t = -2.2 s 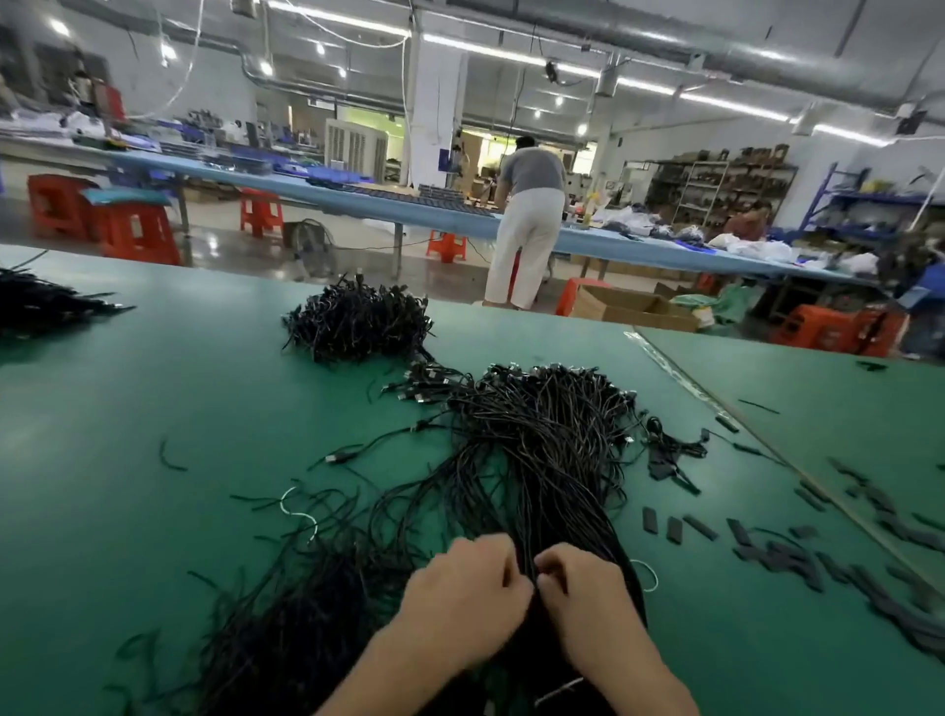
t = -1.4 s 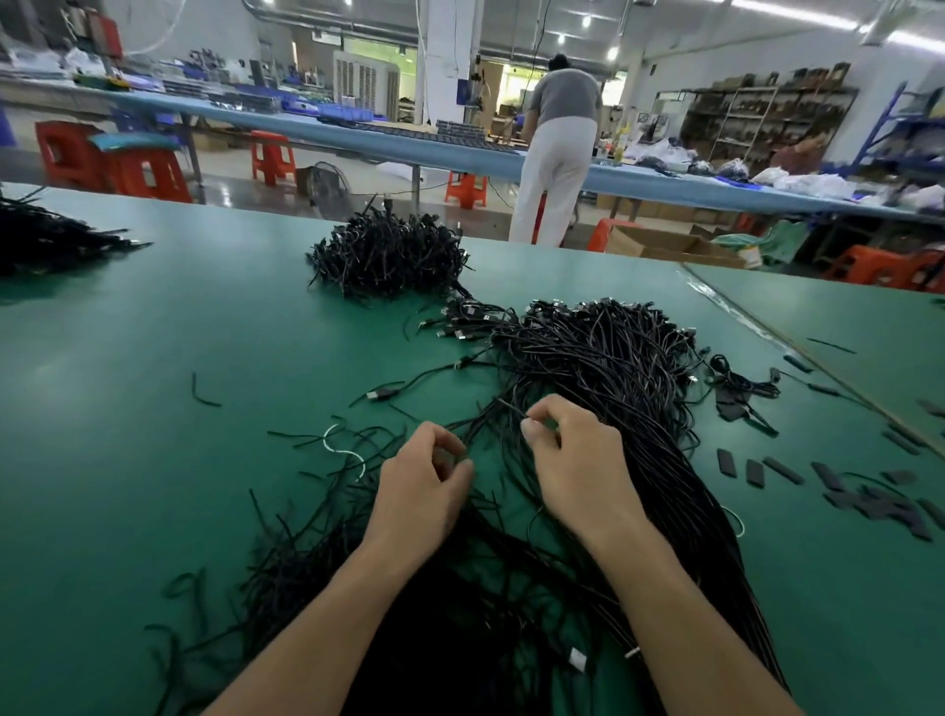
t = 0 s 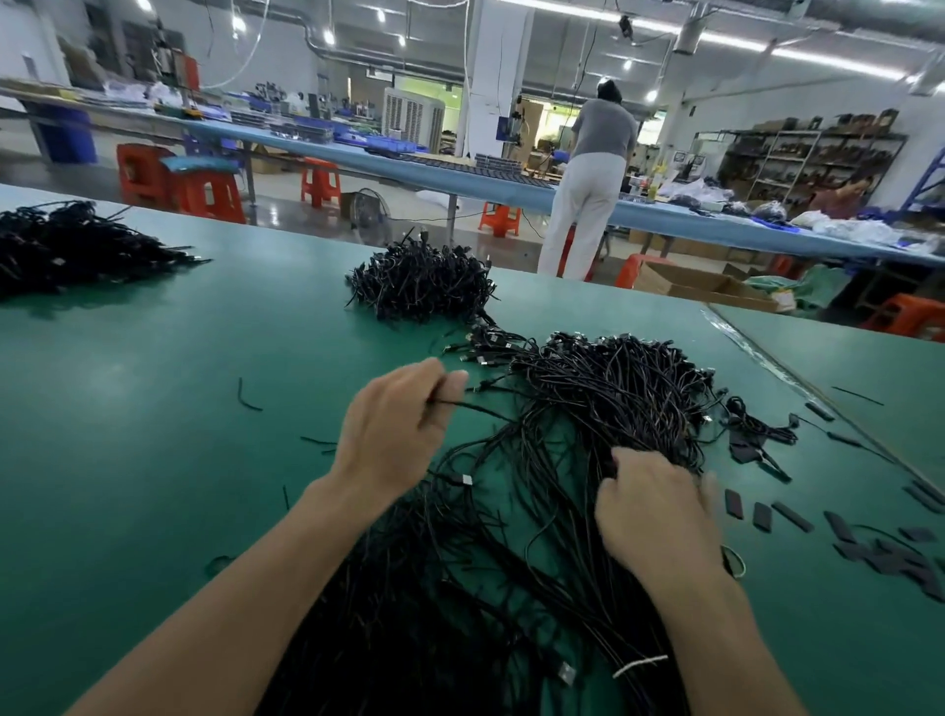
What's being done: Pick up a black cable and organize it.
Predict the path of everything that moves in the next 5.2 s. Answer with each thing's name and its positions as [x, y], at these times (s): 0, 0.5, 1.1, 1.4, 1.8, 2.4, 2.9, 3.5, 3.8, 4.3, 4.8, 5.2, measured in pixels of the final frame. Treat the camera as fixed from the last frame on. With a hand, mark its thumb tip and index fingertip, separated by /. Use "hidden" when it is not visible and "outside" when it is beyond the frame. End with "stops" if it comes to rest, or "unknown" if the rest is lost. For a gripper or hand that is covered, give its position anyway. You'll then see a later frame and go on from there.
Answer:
black USB cable: [472, 407] [502, 447] [481, 407] [495, 446] [428, 453] [427, 417] [414, 399] [456, 429] [500, 453] [495, 442] [462, 451] [503, 474]
pile of black twist ties: [391, 620] [391, 620] [391, 620] [391, 620] [391, 620] [391, 620] [369, 583] [437, 530] stops
left hand: [462, 372]/[436, 411] [498, 450]/[468, 468] [459, 403]/[410, 447] [494, 414]/[484, 499] [434, 369]/[480, 372] [401, 387]/[398, 444] [374, 375]/[387, 427] [440, 423]/[427, 470] [501, 434]/[464, 474] [503, 407]/[501, 472] [459, 385]/[506, 380] [516, 436]/[503, 501]
right hand: [614, 474]/[611, 452] [534, 434]/[524, 464] [529, 445]/[509, 452] [517, 446]/[499, 456] [448, 475]/[437, 481] [395, 531]/[438, 429] [319, 593]/[352, 496] [483, 452]/[476, 422] [519, 444]/[502, 453] [523, 432]/[517, 471] [473, 478]/[456, 491] [504, 466]/[513, 481]

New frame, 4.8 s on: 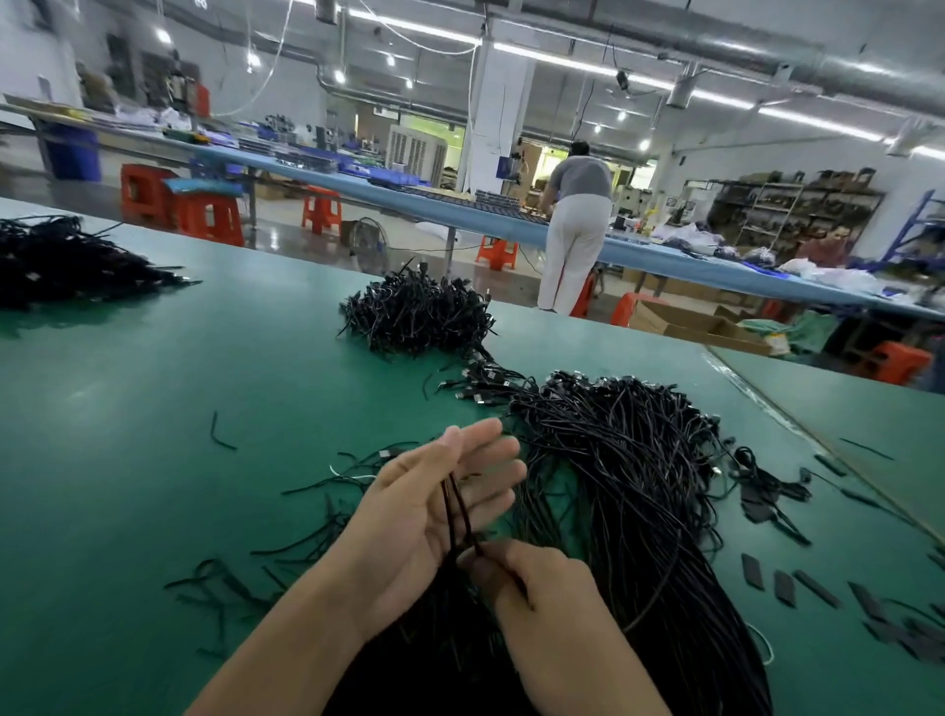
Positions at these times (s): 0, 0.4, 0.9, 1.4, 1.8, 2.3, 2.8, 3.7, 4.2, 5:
black USB cable: [458, 514] [505, 544] [450, 525] [428, 548] [450, 526] [480, 599] [440, 582] [423, 515] [474, 535] [463, 500]
left hand: [458, 438]/[511, 433] [520, 498]/[504, 579] [448, 501]/[470, 562] [415, 483]/[448, 465] [461, 520]/[494, 530] [504, 538]/[462, 614] [437, 491]/[491, 568] [407, 465]/[397, 558] [470, 484]/[475, 565] [448, 451]/[495, 494]
right hand: [469, 545]/[449, 559] [507, 534]/[517, 554] [500, 535]/[492, 563] [456, 576]/[447, 593] [466, 585]/[473, 589] [481, 585]/[487, 591] [439, 522]/[448, 525] [468, 607]/[465, 593] [569, 507]/[574, 502] [463, 527]/[447, 531]

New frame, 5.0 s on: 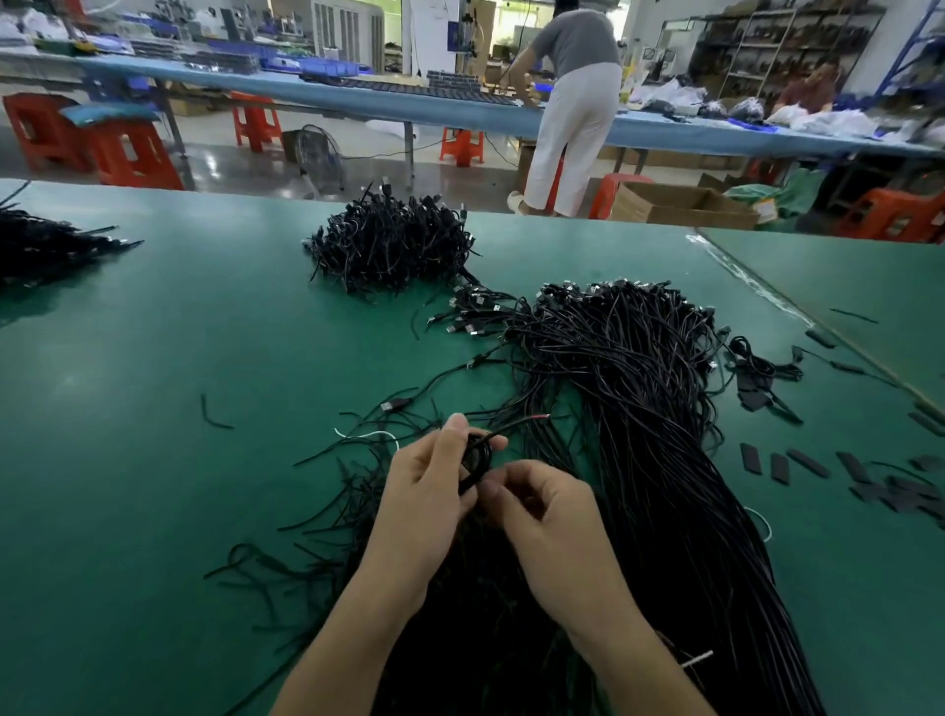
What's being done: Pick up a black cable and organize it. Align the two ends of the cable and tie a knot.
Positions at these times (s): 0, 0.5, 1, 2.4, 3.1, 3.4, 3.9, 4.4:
black USB cable: [477, 458] [469, 511] [494, 519] [500, 432] [500, 426] [508, 485] [497, 442] [500, 455]
left hand: [453, 412]/[508, 448] [479, 438]/[467, 516] [527, 563]/[530, 542] [496, 448]/[513, 417] [512, 457]/[480, 400] [504, 464]/[521, 444] [475, 435]/[517, 487] [521, 494]/[524, 466]
right hand: [481, 482]/[466, 491] [477, 505]/[474, 505] [495, 483]/[492, 488] [508, 440]/[500, 453] [515, 447]/[509, 476] [519, 436]/[507, 461] [509, 447]/[506, 461] [502, 482]/[491, 516]

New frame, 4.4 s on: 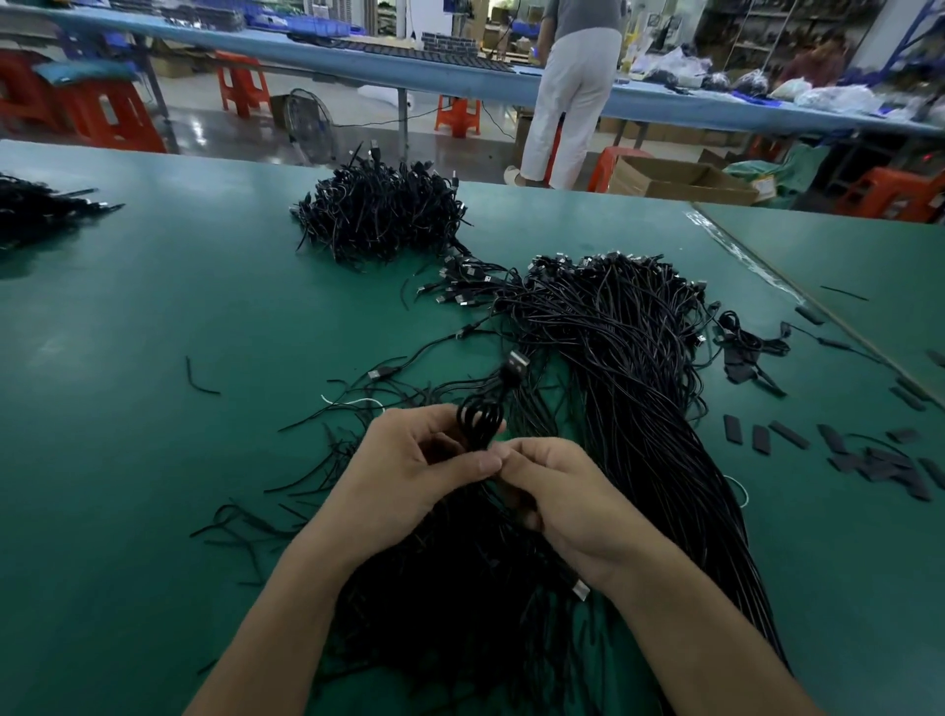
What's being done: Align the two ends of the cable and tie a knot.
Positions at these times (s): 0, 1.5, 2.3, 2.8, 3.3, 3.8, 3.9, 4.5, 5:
black USB cable: [481, 418] hidden [349, 377] stops
black USB cable: hidden [451, 371] [513, 368] [440, 413] [493, 422] [445, 424] [473, 403] [497, 417] [449, 390]
left hand: [502, 456]/[506, 430] [301, 299]/[352, 324] [521, 381]/[471, 432] [409, 324]/[462, 316] [502, 370]/[510, 438] [458, 328]/[508, 354] [453, 334]/[500, 317] [502, 369]/[520, 446] [454, 350]/[462, 319]
right hand: [484, 446]/[472, 477] [573, 379]/[615, 424] [585, 348]/[563, 360] [470, 439]/[476, 468] [494, 385]/[509, 406] [483, 399]/[485, 439] [488, 427]/[504, 461] [502, 390]/[515, 393] [489, 420]/[474, 444]

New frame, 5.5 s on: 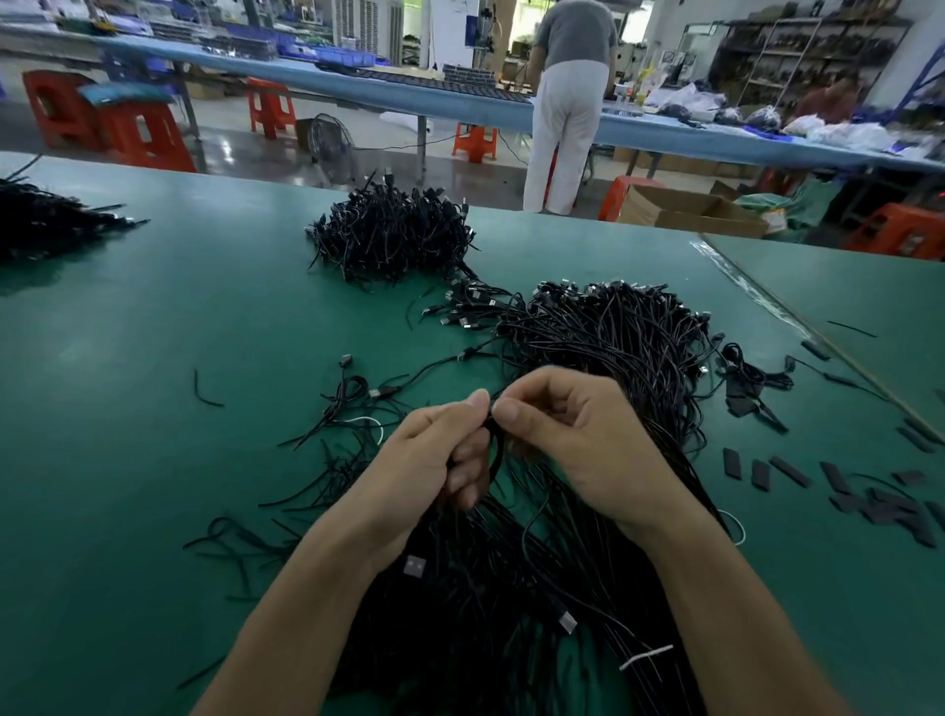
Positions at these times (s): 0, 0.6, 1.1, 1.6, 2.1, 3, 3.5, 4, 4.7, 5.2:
black USB cable: [492, 443] [490, 459] [462, 440] [472, 420] [454, 437] [435, 412] [471, 430] [460, 428] [484, 484] [480, 475]
left hand: [490, 385]/[457, 461] [485, 393]/[482, 461] [447, 367]/[513, 443] [487, 384]/[466, 465] [440, 375]/[413, 469] [409, 360]/[423, 430] [458, 374]/[503, 408] [447, 383]/[433, 468] [529, 543]/[487, 517] [527, 505]/[506, 493]
right hand: [495, 408]/[494, 411] [487, 421]/[489, 434] [468, 390]/[464, 400] [490, 397]/[470, 380] [457, 507]/[459, 491] [497, 451]/[491, 463] [471, 442]/[453, 440] [455, 454]/[450, 447] [480, 466]/[466, 442] [472, 444]/[478, 445]

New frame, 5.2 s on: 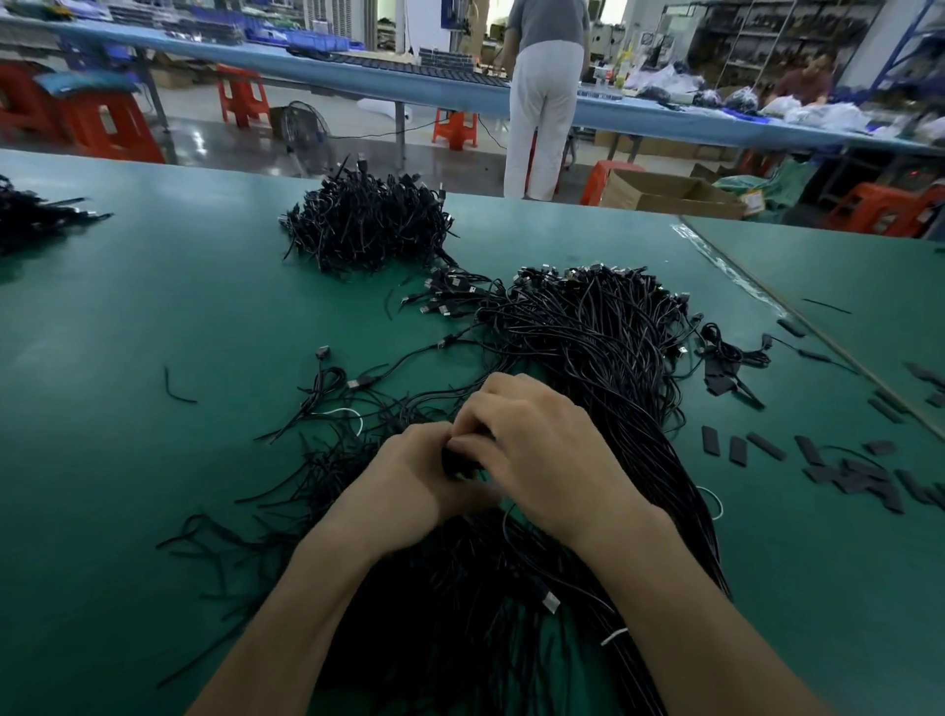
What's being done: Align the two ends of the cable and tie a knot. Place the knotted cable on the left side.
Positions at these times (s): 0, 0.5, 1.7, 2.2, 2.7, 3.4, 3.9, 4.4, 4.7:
black USB cable: [458, 461] [448, 437] [465, 396] [456, 412] [475, 421] [482, 406] [479, 415] [341, 384] [326, 381]
left hand: [506, 489]/[486, 478] [455, 405]/[491, 421] [477, 415]/[450, 384] [454, 402]/[476, 379] [471, 420]/[485, 399] [501, 438]/[479, 411] [481, 437]/[482, 406] [361, 387]/[326, 366] [428, 394]/[428, 368]
right hand: [448, 431]/[455, 431] [467, 395]/[468, 406] [479, 393]/[476, 396] [475, 400]/[470, 420] [491, 395]/[482, 413] [486, 412]/[482, 422] [477, 424]/[479, 442] [516, 471]/[540, 468] [530, 458]/[537, 462]

